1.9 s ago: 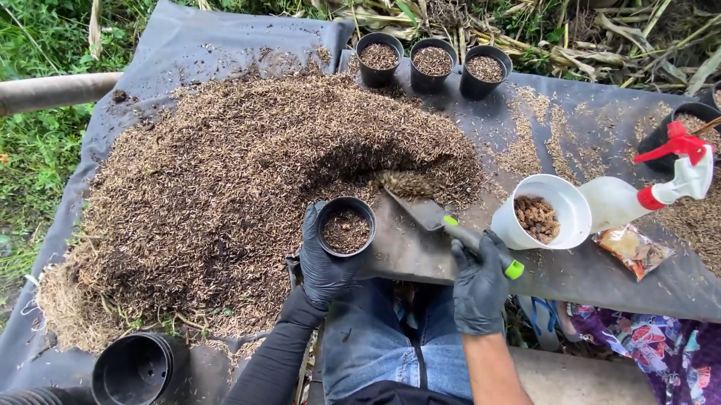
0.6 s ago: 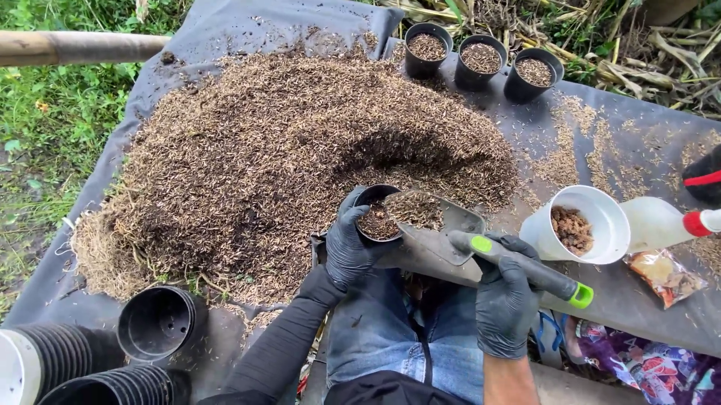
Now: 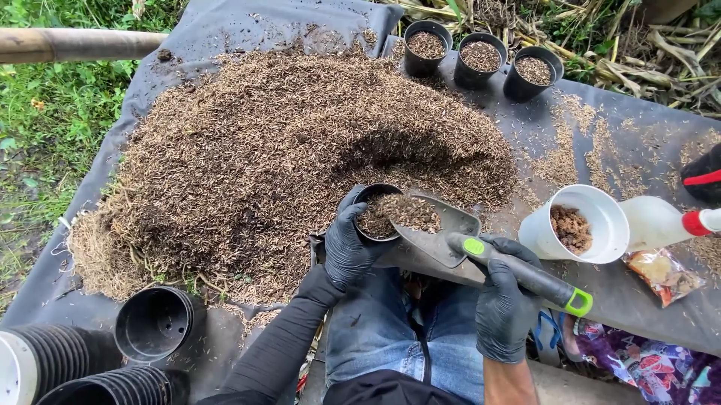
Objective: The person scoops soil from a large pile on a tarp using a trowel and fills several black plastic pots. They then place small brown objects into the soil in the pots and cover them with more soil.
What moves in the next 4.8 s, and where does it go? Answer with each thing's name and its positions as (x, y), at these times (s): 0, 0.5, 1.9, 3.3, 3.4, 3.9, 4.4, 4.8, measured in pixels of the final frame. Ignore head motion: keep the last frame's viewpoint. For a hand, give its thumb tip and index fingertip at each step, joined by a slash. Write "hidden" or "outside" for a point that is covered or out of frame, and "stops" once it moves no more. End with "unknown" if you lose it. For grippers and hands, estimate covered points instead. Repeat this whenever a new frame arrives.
garden trowel with grey and green handle: (466, 244) (482, 261) (482, 257) (499, 237) (494, 241) (455, 249) (485, 261) (465, 246)
right hand: (495, 260)/(502, 249) (513, 278)/(525, 262) (488, 277)/(503, 268) (521, 255)/(510, 240) (513, 253)/(501, 246) (486, 263)/(490, 247) (513, 275)/(524, 260) (489, 258)/(503, 245)

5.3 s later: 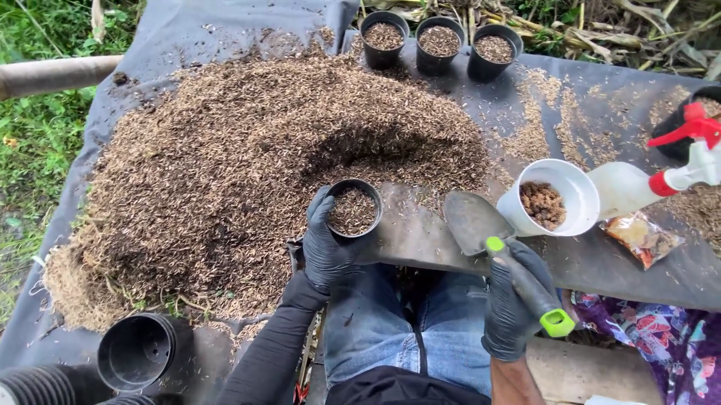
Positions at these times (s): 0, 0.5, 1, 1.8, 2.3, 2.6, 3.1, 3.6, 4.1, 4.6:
garden trowel with grey and green handle: (493, 243) (438, 202) (456, 221) (441, 235) (450, 234) (437, 235) (446, 247) (467, 211) (448, 211) (435, 228)
left hand: (371, 234)/(331, 200) (374, 229)/(328, 195) (373, 234)/(318, 187) (349, 236)/(337, 201) (343, 232)/(332, 199) (343, 232)/(336, 202) (343, 230)/(338, 204) (347, 233)/(338, 202) (345, 232)/(332, 197) (339, 234)/(324, 196)
right hand: (496, 253)/(505, 250) (444, 207)/(457, 203) (485, 242)/(488, 218) (476, 247)/(480, 227) (484, 244)/(492, 231) (471, 244)/(476, 233) (466, 261)/(484, 248) (476, 219)/(497, 216) (463, 220)/(475, 212) (461, 239)/(467, 224)

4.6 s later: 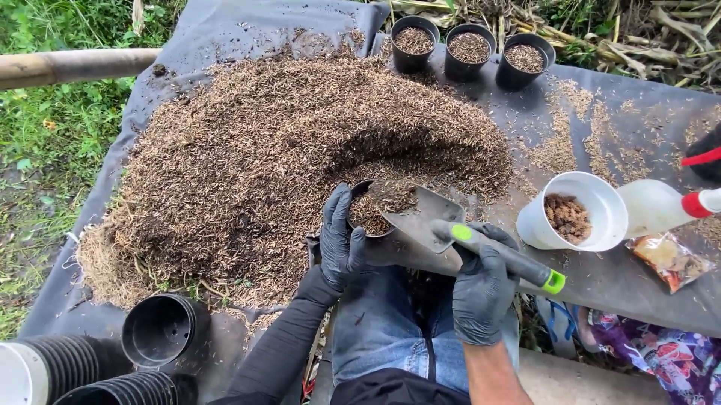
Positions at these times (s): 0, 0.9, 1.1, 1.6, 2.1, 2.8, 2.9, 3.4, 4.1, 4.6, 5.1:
garden trowel with grey and green handle: (455, 232) (476, 255) (469, 256) (474, 261) (468, 244) (457, 228) (467, 232) (450, 205) (452, 237) (472, 253) (464, 252)
left hand: (358, 231)/(346, 193) (358, 230)/(351, 194) (359, 229)/(349, 194) (359, 230)/(349, 193) (356, 231)/(350, 195) (356, 228)/(348, 193) (359, 228)/(351, 196) (362, 229)/(352, 197) (358, 233)/(352, 199) (356, 229)/(357, 213) (356, 227)/(354, 201)
right hand: (481, 245)/(488, 229) (509, 272)/(519, 257) (500, 276)/(511, 259) (505, 281)/(519, 264) (474, 264)/(485, 261) (469, 238)/(489, 232) (480, 241)/(501, 237) (457, 202)/(468, 203) (484, 246)/(488, 236) (510, 268)/(520, 250) (494, 268)/(514, 251)

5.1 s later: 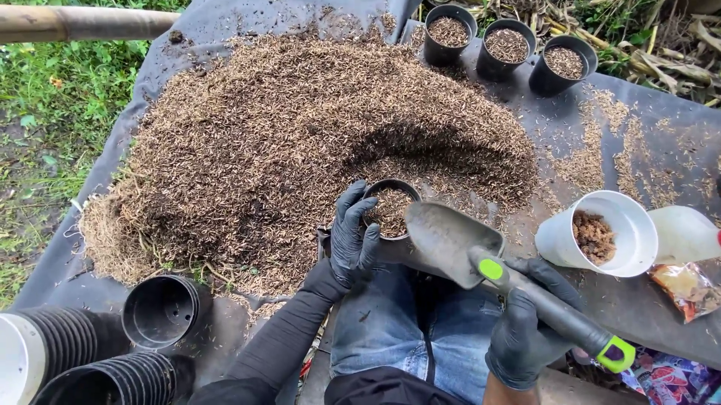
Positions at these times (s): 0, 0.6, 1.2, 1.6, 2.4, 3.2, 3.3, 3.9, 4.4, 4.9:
garden trowel with grey and green handle: (488, 267) (506, 247) (492, 237) (493, 237) (489, 229) (492, 240) (487, 241) (485, 260) (502, 240) (488, 219)
right hand: (520, 288)/(543, 272) (535, 274)/(555, 258) (518, 259)/(532, 245) (517, 258)/(529, 244) (503, 231)/(523, 228) (521, 255)/(524, 239) (521, 256)/(515, 246) (521, 279)/(532, 262) (516, 249)/(536, 245) (499, 219)/(514, 224)

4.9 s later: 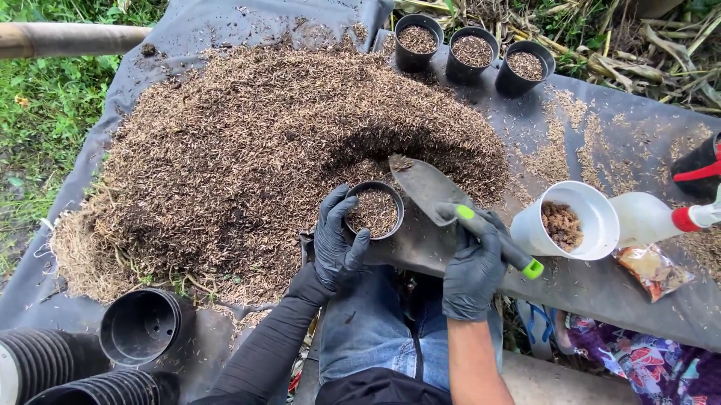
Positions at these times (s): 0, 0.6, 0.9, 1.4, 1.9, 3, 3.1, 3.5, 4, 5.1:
garden trowel with grey and green handle: (462, 211) (456, 237) (460, 238) (475, 253) (432, 202) (450, 227) (448, 227) (459, 231) (484, 249) (463, 247)
left hand: (368, 230)/(355, 199) (365, 233)/(354, 196) (365, 234)/(356, 200) (365, 233)/(360, 214) (369, 232)/(355, 197) (370, 234)/(354, 193) (370, 233)/(351, 191) (370, 233)/(354, 194) (367, 233)/(353, 196) (356, 230)/(355, 207)
right hand: (472, 210)/(486, 214) (494, 245)/(495, 229) (493, 249)/(505, 239) (500, 272)/(518, 267) (446, 202)/(458, 198) (489, 233)/(498, 226) (487, 233)/(494, 225) (498, 236)/(507, 228) (524, 258)/(501, 249) (496, 260)/(510, 254)

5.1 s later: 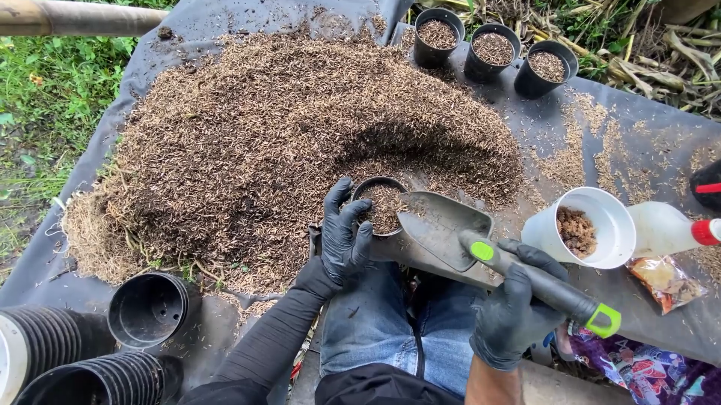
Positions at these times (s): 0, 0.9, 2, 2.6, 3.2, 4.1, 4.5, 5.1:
garden trowel with grey and green handle: (478, 249) (477, 232) (474, 224) (483, 233) (475, 220) (475, 230) (473, 229) (458, 228)
left hand: (367, 225)/(367, 202) (367, 224)/(357, 191) (350, 215)/(353, 189) (350, 216)/(351, 194) (350, 212)/(353, 190) (391, 232)/(368, 191) (402, 238)/(367, 192) (401, 231)/(363, 182)
right hand: (512, 264)/(527, 259) (509, 251)/(521, 238) (505, 232)/(519, 231) (506, 246)/(528, 244) (499, 228)/(518, 227) (499, 250)/(513, 241) (500, 246)/(512, 235) (465, 259)/(448, 240)

